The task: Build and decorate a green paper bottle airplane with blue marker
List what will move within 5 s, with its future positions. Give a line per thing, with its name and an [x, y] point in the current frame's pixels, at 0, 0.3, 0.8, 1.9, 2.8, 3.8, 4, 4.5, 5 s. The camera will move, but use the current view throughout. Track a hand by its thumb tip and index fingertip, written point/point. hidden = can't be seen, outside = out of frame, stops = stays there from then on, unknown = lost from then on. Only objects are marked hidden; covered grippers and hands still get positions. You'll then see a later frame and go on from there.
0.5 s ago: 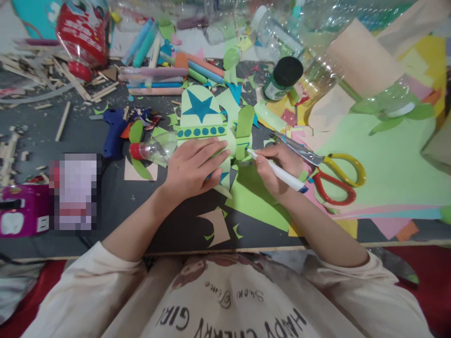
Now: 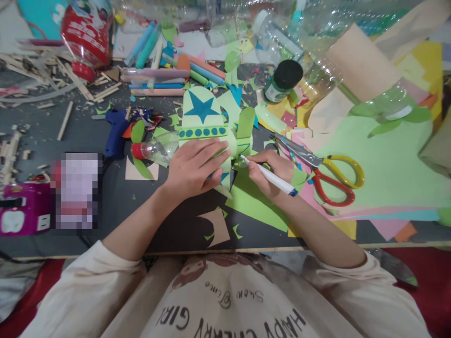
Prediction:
white marker with blue ends: [270, 177] [278, 177] [276, 162] [271, 172] [280, 171] [272, 171] [276, 172] [279, 162] [279, 163]
right hand: [249, 162]/[245, 167] [254, 165]/[249, 166] [257, 154]/[252, 151] [251, 160]/[246, 165] [259, 156]/[253, 164] [251, 159]/[245, 162] [256, 159]/[249, 166] [260, 151]/[255, 151] [258, 152]/[252, 152]

